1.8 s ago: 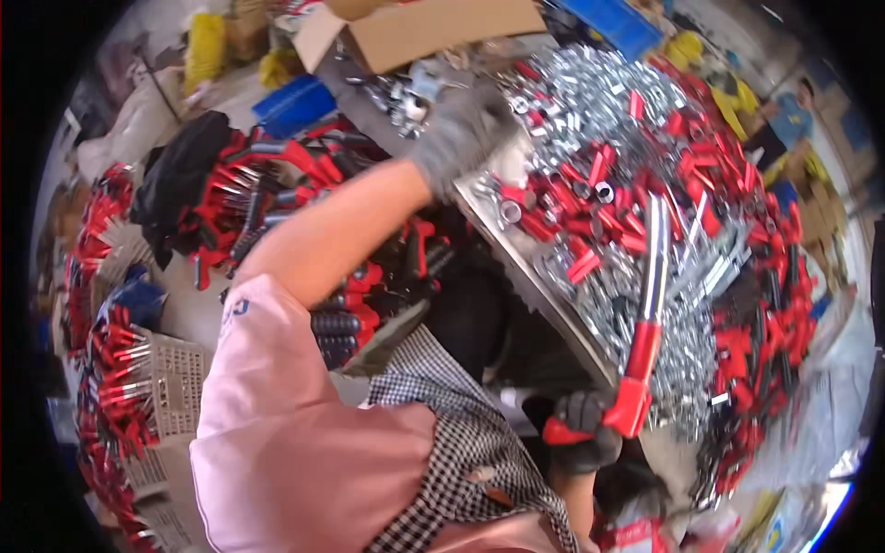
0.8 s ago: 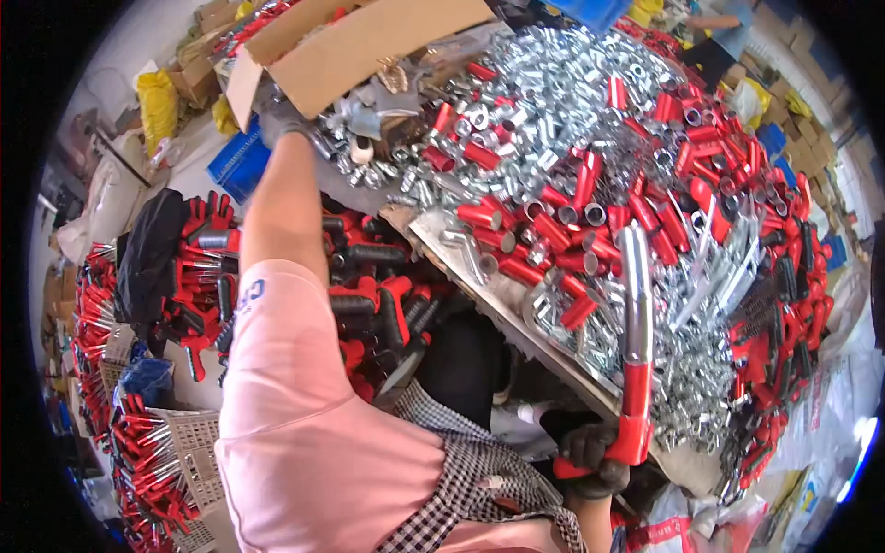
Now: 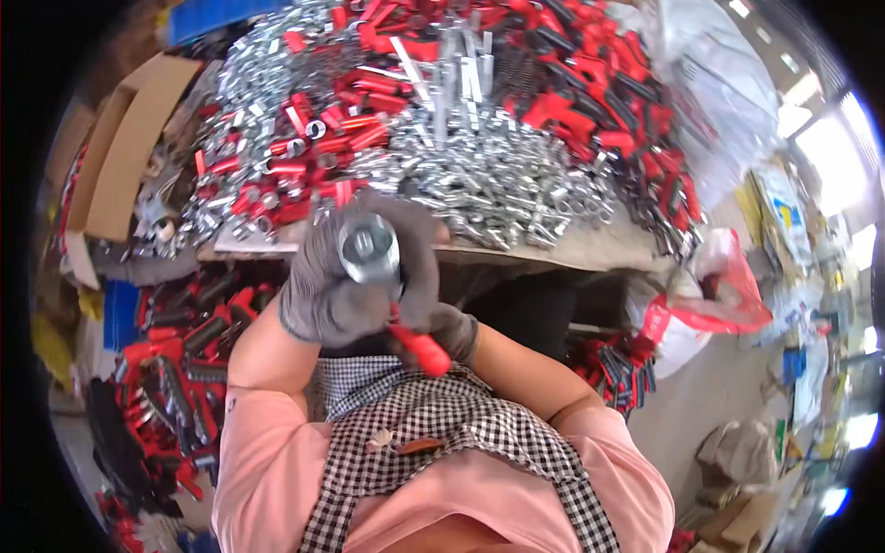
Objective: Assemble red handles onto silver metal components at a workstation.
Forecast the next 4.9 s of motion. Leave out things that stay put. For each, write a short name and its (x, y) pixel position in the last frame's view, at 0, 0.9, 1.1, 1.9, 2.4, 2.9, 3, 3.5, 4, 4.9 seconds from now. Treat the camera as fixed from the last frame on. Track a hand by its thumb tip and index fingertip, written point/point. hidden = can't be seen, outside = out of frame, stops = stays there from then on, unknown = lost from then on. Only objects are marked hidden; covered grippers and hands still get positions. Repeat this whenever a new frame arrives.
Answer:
silver tube with red sleeve: (371, 257) (424, 320) (440, 325) (443, 324) (445, 320) (438, 326) (435, 321) (437, 330) (440, 338) (441, 329)
red and black pistol-grip handle: (419, 346) hidden hidden hidden hidden hidden hidden hidden (348, 354) (356, 354)
silver nozzle fitting: hidden hidden (521, 265) (462, 319) (469, 307) (466, 310) (468, 302) (460, 315) (469, 326) (464, 312)
left hand: (356, 311)/(427, 240) (440, 317)/(439, 299) (464, 330)/(460, 303) (450, 344)/(455, 315) (466, 337)/(462, 311) (451, 342)/(456, 317) (450, 340)/(450, 317) (455, 348)/(448, 323) (455, 361)/(456, 331) (452, 345)/(452, 316)
right hand: (413, 324)/(373, 317) (553, 249)/(559, 240) (533, 270)/(529, 261) (559, 244)/(569, 226) (584, 236)/(593, 228) (466, 340)/(439, 275) (469, 334)/(444, 261) (463, 333)/(448, 275) (481, 327)/(461, 275) (450, 326)/(467, 301)

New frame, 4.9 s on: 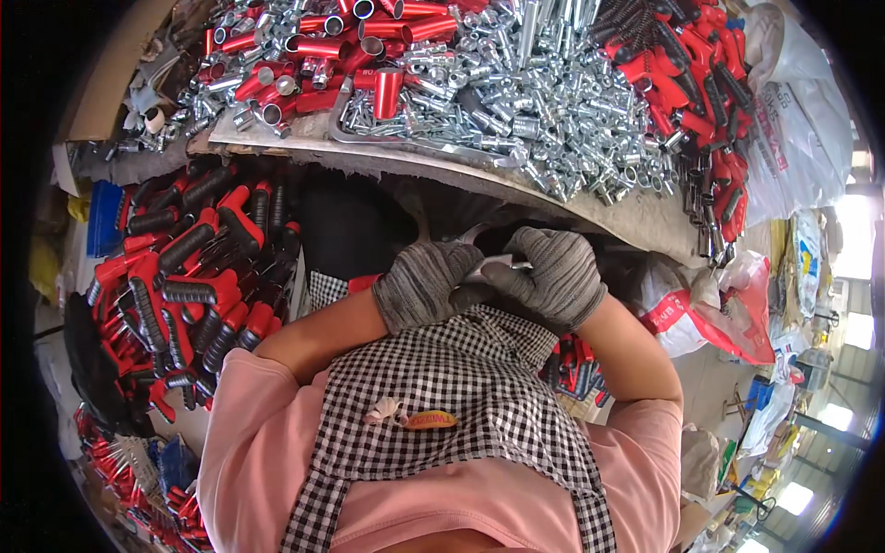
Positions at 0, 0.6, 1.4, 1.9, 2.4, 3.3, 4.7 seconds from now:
red and black pistol-grip handle: (364, 285) (373, 264) (507, 275) (494, 278) hidden hidden hidden
left hand: (479, 293)/(486, 260) (465, 288)/(458, 271) (474, 238)/(487, 243) (493, 269)/(501, 265) (464, 261)/(470, 253) (438, 276)/(441, 271) (463, 289)/(465, 276)
right hand: (489, 278)/(512, 251) (474, 280)/(482, 252) (511, 276)/(499, 267) (495, 270)/(490, 262) (448, 254)/(442, 232) (420, 242)/(420, 247) (447, 249)/(445, 248)

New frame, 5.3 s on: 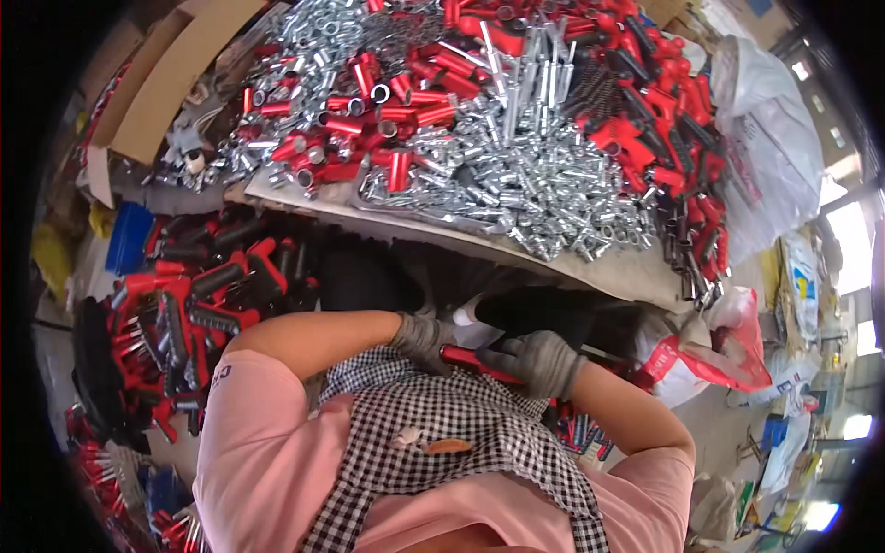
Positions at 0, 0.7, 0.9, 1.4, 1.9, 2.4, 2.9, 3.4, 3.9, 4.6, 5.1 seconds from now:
silver tube with red sleeve: (451, 354) (430, 303) (418, 281) (427, 286) (435, 295) (450, 335) (473, 302) (460, 299) (448, 283) (440, 295) (432, 304)
red and black pistol-grip handle: (509, 371) (512, 329) (513, 325) (517, 324) (520, 335) (523, 352) (579, 313) (657, 258) (649, 256) stops
red and black pistol-grip handle: hidden hidden hidden hidden hidden hidden hidden hidden (707, 219) (661, 266) (552, 314)
silver nozzle fitting: hidden (358, 293) (352, 261) (369, 268) (368, 273) hidden hidden hidden hidden hidden (354, 295)
left hand: (450, 366)/(456, 350) (442, 301)/(428, 307) (433, 286)/(428, 275) (437, 308)/(438, 288) (445, 312)/(437, 301) (442, 362)/(440, 342) (485, 318)/(471, 303) (474, 314)/(470, 304) (474, 300)/(458, 294) (453, 308)/(435, 291) (438, 316)/(429, 297)
right hand: (511, 375)/(488, 349) (516, 351)/(497, 308) (506, 329)/(492, 307) (501, 353)/(480, 324) (507, 351)/(491, 334) (526, 351)/(519, 334) (579, 361)/(568, 313) (642, 263)/(666, 248) (693, 224)/(719, 222) (674, 264)/(656, 229) (540, 340)/(528, 299)

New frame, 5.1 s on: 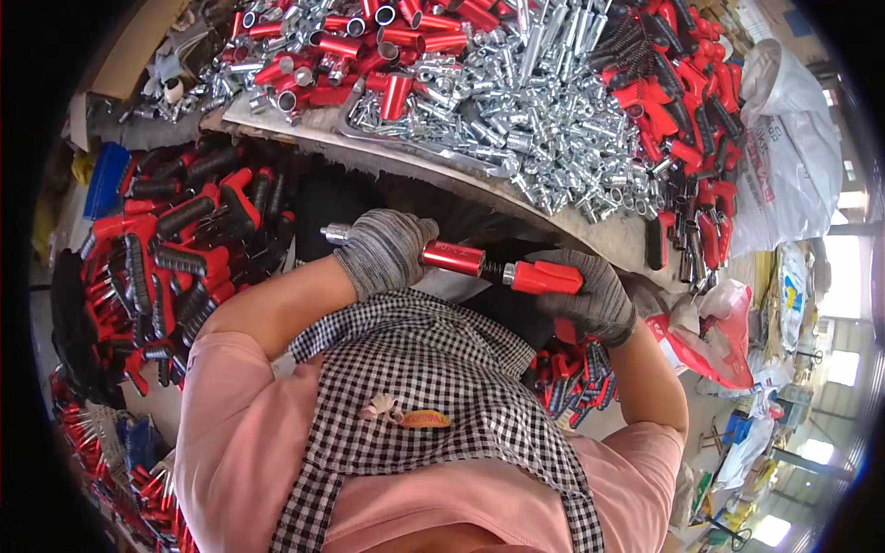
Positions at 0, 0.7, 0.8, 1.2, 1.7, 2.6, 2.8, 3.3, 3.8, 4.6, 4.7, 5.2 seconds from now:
silver tube with red sleeve: (422, 252) (434, 285) (421, 258) (406, 204) (417, 255) (435, 252) (444, 265) (455, 255) (463, 271) (459, 264) hidden hidden
red and black pistol-grip handle: (556, 283) (519, 314) (521, 291) (541, 261) (514, 313) (511, 291) (520, 295) (509, 294) (488, 294) (479, 283) (464, 275) hidden
silver nozzle fitting: (336, 234) (334, 257) (330, 229) (319, 182) (327, 211) (360, 209) (374, 212) (404, 218) (445, 259) hidden hidden hidden
left hand: (427, 266)/(420, 243) (433, 306)/(429, 284) (430, 281)/(422, 259) (408, 232)/(409, 204) (427, 258)/(419, 244) (435, 273)/(436, 258) (441, 278)/(442, 261) (460, 264)/(462, 253) (464, 293)/(465, 293) (468, 289)/(464, 285) (464, 276)/(461, 278) (462, 274)/(449, 248)
right hand: (539, 310)/(531, 262) (507, 322)/(490, 294) (497, 308)/(486, 269) (555, 250)/(494, 232) (513, 295)/(491, 274) (509, 307)/(495, 282) (512, 310)/(501, 273) (501, 302)/(511, 264) (483, 284)/(478, 283) (472, 265)/(467, 265) (460, 258)/(459, 256) (441, 242)/(445, 240)

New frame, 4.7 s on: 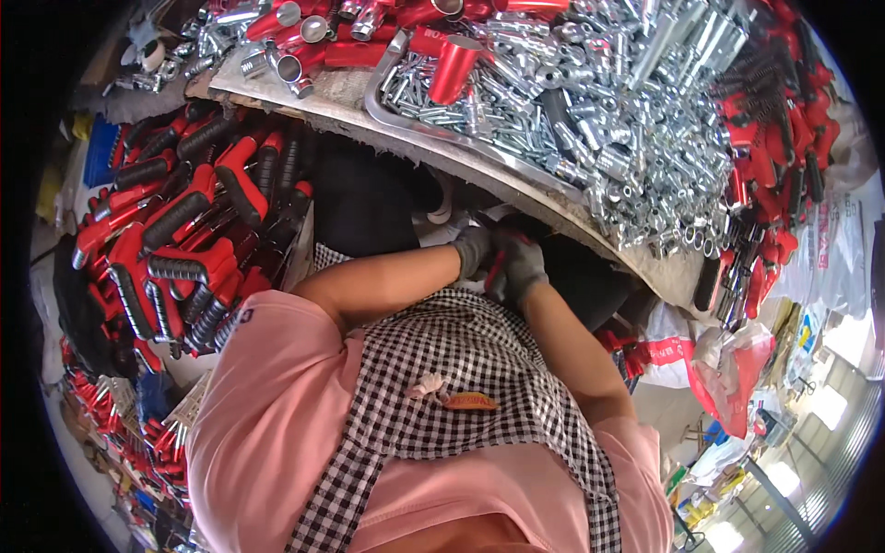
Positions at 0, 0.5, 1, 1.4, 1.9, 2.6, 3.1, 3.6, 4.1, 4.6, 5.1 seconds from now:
silver tube with red sleeve: hidden hidden hidden hidden (521, 297) (590, 467) hidden hidden hidden hidden hidden
red and black pistol-grip handle: (501, 257) hidden hidden hidden (560, 376) (598, 517) hidden hidden hidden hidden hidden
silver nozzle fitting: hidden hidden hidden hidden (493, 250) (586, 433) hidden hidden hidden hidden hidden
left hand: (500, 253)/(496, 253) (499, 256)/(489, 222) (484, 254)/(481, 242) (502, 280)/(495, 269) (495, 197)/(500, 222) (594, 312)/(602, 295) (562, 314)/(551, 305) (540, 331)/(536, 322) (550, 309)/(544, 299) (655, 86)/(624, 29) (691, 65)/(680, 34)
right hand: (500, 238)/(498, 233) (481, 217)/(486, 214) (458, 225)/(465, 222) (472, 232)/(475, 220) (558, 378)/(556, 334) (584, 517)/(601, 497) (460, 396)/(464, 394) (557, 498)/(560, 490) (618, 327)/(621, 317) (562, 365)/(574, 355) (598, 339)/(627, 311)

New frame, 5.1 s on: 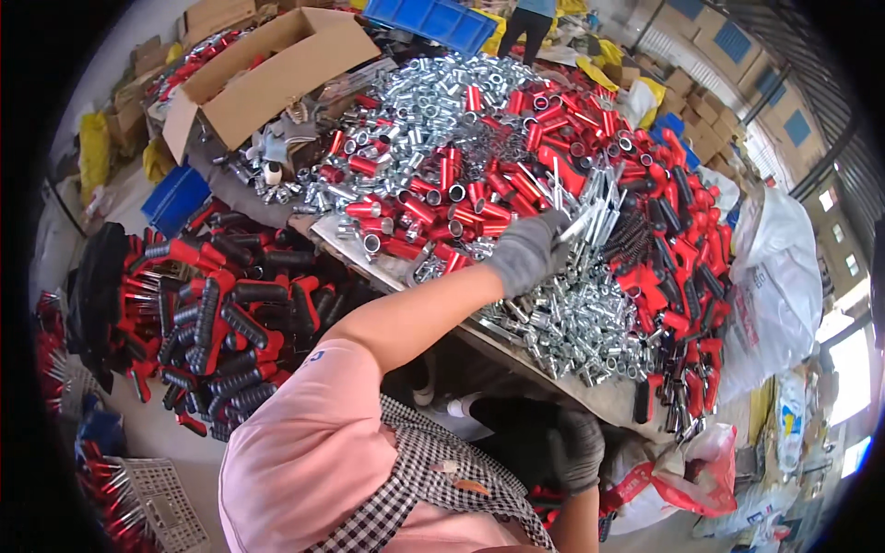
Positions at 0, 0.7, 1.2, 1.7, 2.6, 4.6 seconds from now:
silver plunger rod: (578, 224) (480, 350) (517, 324) (519, 342) (483, 375) (519, 361)
short silver sleeve: hidden hidden hidden hidden (476, 359) (510, 330)
left hand: (566, 245)/(562, 230) (487, 339)/(501, 314) (481, 251)/(482, 213) (423, 141)/(420, 135) (479, 391)/(481, 377) (465, 150)/(469, 133)
right hand: (548, 436)/(565, 411) (484, 374)/(461, 363) (506, 347)/(498, 328) (504, 364)/(507, 344) (468, 395)/(483, 357) (522, 383)/(515, 367)

